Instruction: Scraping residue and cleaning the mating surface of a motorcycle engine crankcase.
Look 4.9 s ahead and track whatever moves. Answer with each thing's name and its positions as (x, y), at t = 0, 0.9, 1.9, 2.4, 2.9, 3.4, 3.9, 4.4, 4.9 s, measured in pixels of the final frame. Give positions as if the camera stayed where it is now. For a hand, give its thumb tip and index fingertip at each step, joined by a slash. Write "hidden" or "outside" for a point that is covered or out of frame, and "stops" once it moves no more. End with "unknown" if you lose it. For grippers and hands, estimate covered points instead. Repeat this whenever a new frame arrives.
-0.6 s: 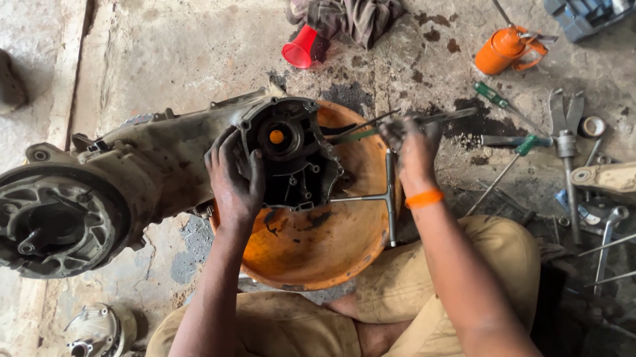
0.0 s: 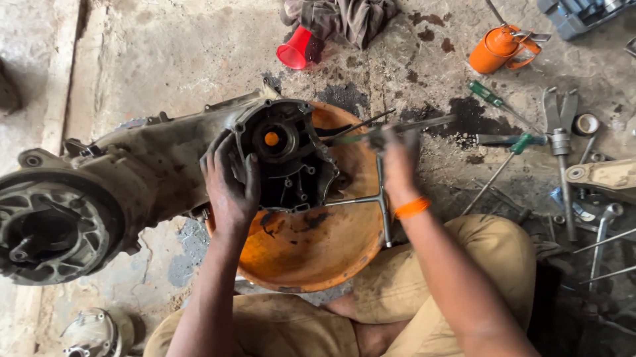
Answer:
thin metal scraper blade: (392, 131) (387, 132) (357, 97) (339, 139) (346, 148) (343, 155) (339, 145) (345, 152) (342, 148)
right hand: (394, 120)/(394, 123) (382, 128)/(385, 131) (342, 107)/(345, 105) (309, 145)/(313, 142) (310, 150)/(317, 149) (309, 134)/(316, 139) (310, 145)/(316, 138) (307, 151)/(316, 150) (310, 137)/(319, 144)

